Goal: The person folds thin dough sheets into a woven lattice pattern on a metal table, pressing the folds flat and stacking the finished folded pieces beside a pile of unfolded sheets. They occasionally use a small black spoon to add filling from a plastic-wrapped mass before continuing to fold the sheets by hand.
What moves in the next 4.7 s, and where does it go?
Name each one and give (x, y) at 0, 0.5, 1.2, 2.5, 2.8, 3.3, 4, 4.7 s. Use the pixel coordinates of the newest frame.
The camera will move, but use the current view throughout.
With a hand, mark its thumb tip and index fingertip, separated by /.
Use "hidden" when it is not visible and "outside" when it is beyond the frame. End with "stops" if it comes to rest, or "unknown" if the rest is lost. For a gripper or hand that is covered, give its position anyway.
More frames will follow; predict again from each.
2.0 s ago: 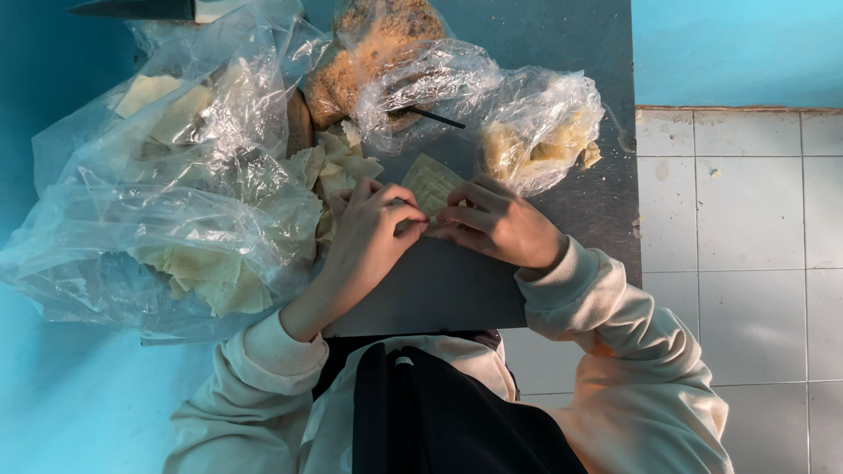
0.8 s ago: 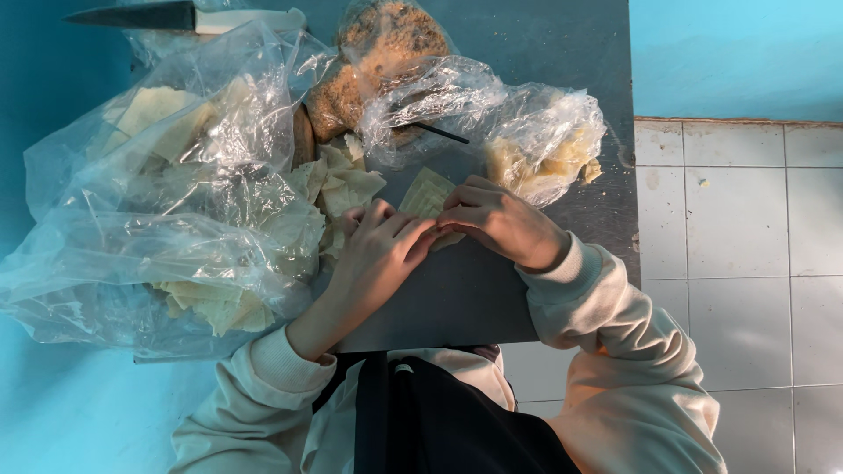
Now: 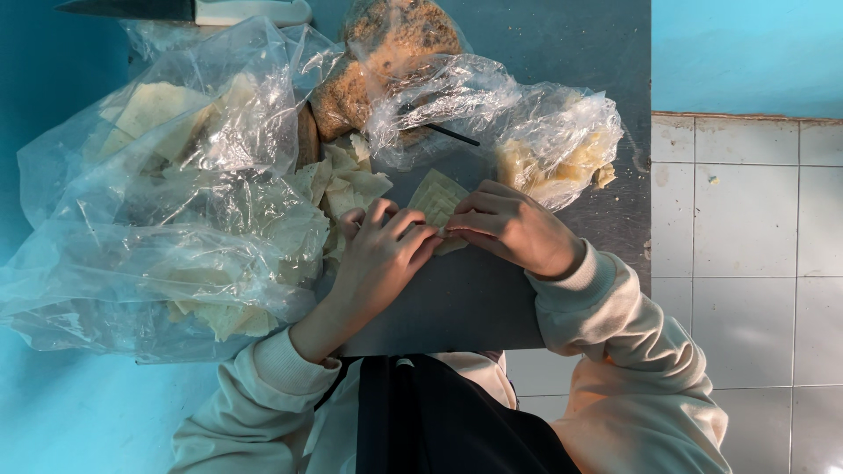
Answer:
thin square dough sheet: (443, 228) (442, 225) (444, 221) (443, 212) (440, 212) (441, 205) (438, 191) (442, 185)
left hand: (434, 244)/(429, 234) (430, 241)/(428, 230) (435, 234)/(431, 222) (433, 224)/(432, 206) (429, 223)/(431, 208) (423, 228)/(437, 217) (430, 235)/(437, 228) (433, 237)/(443, 226)
right hand: (461, 239)/(451, 225) (462, 236)/(452, 223) (466, 231)/(450, 214) (460, 227)/(447, 207) (465, 230)/(446, 212) (467, 219)/(450, 202) (466, 208)/(450, 178) (461, 198)/(452, 173)

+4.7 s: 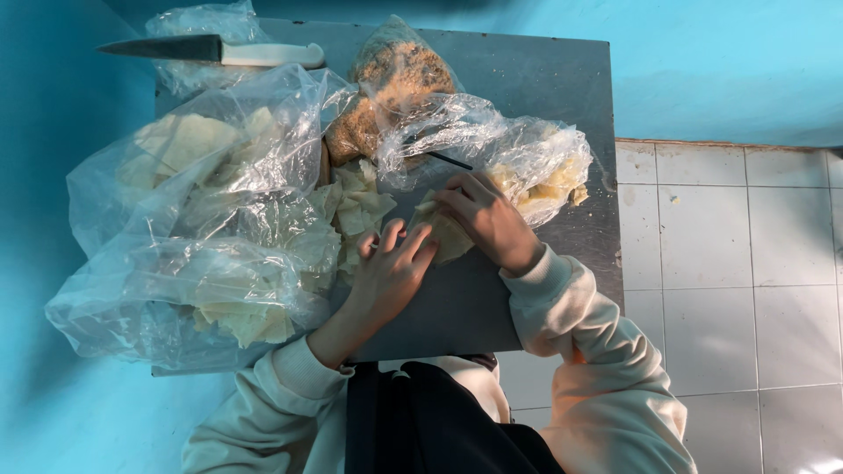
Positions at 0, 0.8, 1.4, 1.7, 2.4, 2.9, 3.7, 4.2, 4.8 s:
thin square dough sheet: (429, 207) (503, 315) hidden hidden hidden hidden hidden hidden hidden
thin square dough sheet: hidden (428, 227) (428, 227) (428, 227) (428, 227) (428, 227) (431, 227) (430, 231) (438, 201)
left hand: (421, 255)/(430, 245) (418, 262)/(430, 242) (409, 258)/(405, 236) (413, 257)/(413, 239) (413, 262)/(414, 244) (407, 259)/(403, 233) (416, 253)/(415, 228) (415, 241)/(413, 225) (417, 205)/(417, 191)
right hand: (447, 218)/(438, 196) (519, 326)/(512, 314) (456, 277)/(449, 277) (461, 251)/(455, 249) (464, 231)/(460, 225) (475, 279)/(473, 269) (448, 248)/(446, 227) (442, 235)/(441, 223) (457, 205)/(449, 190)

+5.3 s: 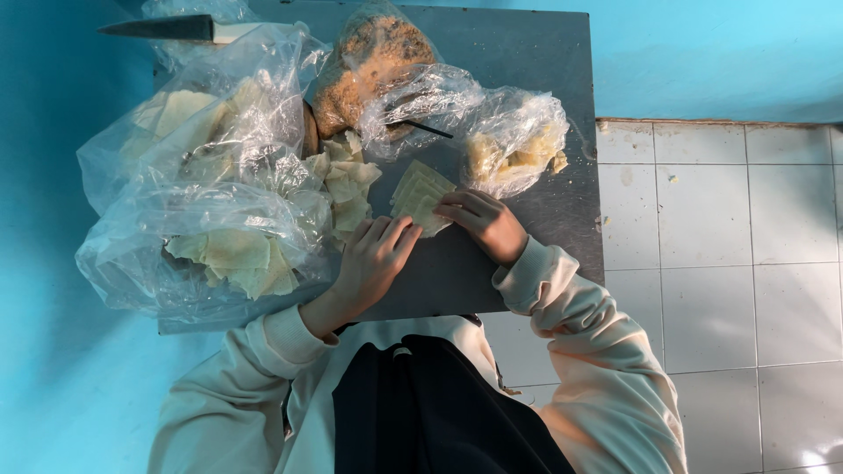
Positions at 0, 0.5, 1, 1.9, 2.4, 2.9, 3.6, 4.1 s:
right hand: (453, 223)/(439, 209) (463, 234)/(438, 219) (520, 199)/(513, 180) (521, 190)/(511, 172) (513, 194)/(511, 173) (509, 189)/(505, 175) (525, 191)/(510, 173) (515, 188)/(505, 175)

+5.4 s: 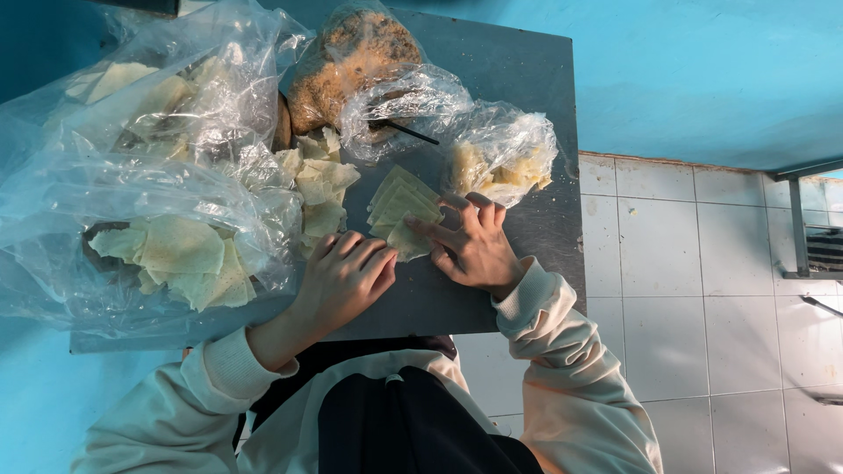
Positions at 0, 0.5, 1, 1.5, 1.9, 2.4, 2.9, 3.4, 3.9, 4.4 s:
small black spoon: (404, 129) (404, 129) (404, 129) (404, 129) (404, 129) (404, 129) (391, 118) (398, 123) (380, 122) (400, 115)
left hand: (390, 263)/(388, 254) (388, 262)/(388, 253) (389, 260)/(388, 251) (389, 255)/(391, 242) (389, 254)/(390, 247) (390, 258)/(390, 240) (380, 245)/(377, 231) (367, 244)/(360, 226) (373, 249)/(365, 236) (387, 254)/(386, 238)
right hand: (433, 244)/(411, 221) (439, 240)/(420, 215) (445, 233)/(428, 199) (432, 260)/(428, 240) (432, 257)/(426, 246) (438, 190)/(432, 161) (404, 133)/(410, 110) (383, 125)/(381, 104) (373, 126)/(372, 112) (418, 138)/(418, 121)

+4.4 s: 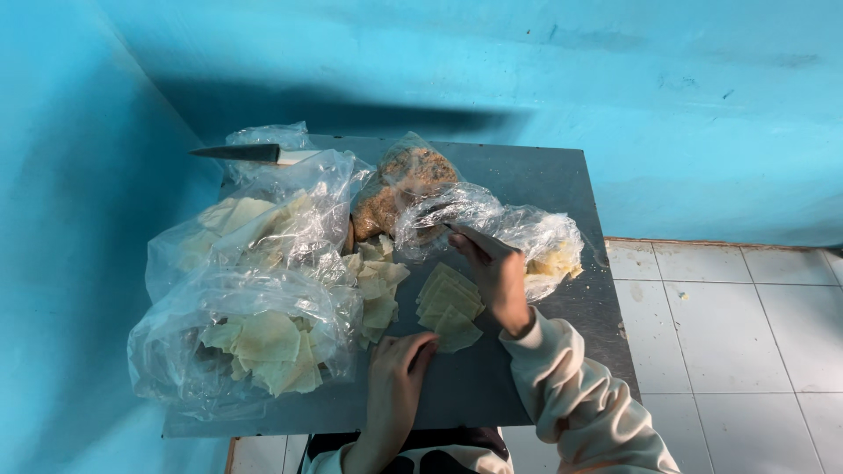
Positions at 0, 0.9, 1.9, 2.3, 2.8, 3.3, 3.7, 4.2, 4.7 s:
small black spoon: (448, 225) (503, 327) (492, 360) (496, 368) (510, 365) (498, 369) (496, 366) (491, 366) (455, 238)
left hand: (435, 351)/(433, 334) (444, 364)/(444, 347) (449, 372)/(449, 353) (444, 373)/(443, 354) (442, 371)/(443, 351) (440, 369)/(441, 349) (440, 369)/(440, 346) (443, 367)/(441, 345) (442, 359)/(433, 345)
right hand: (460, 240)/(459, 225) (548, 342)/(537, 335) (533, 392)/(530, 378) (540, 397)/(537, 385) (553, 384)/(551, 377) (542, 392)/(537, 382) (540, 391)/(534, 383) (536, 392)/(531, 383) (481, 282)/(474, 253)

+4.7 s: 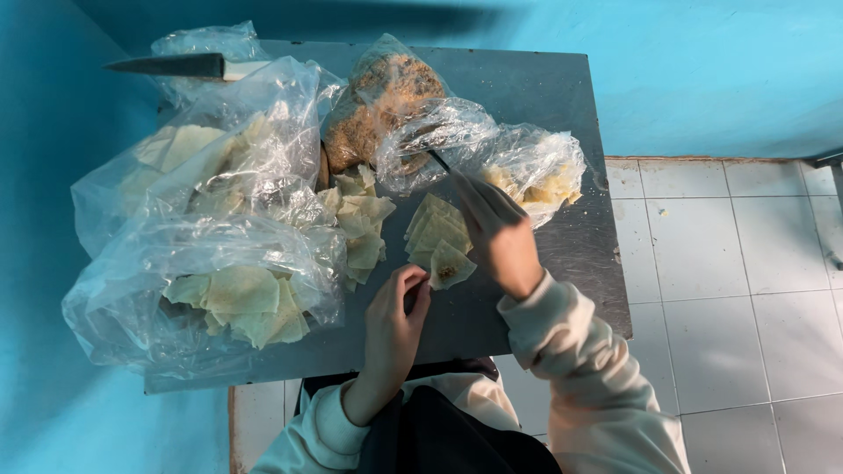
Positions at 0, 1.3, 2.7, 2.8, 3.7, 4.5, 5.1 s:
small black spoon: (439, 159) (414, 169) stops
left hand: (429, 284)/(420, 271) (434, 298)/(434, 281) (438, 301)/(439, 277) stops
right hand: (467, 205)/(460, 174) (471, 280)/(482, 266) (465, 290)/(464, 277) (464, 290)/(463, 277) (465, 297)/(457, 278) (472, 290)/(460, 269) (481, 308)/(459, 282)

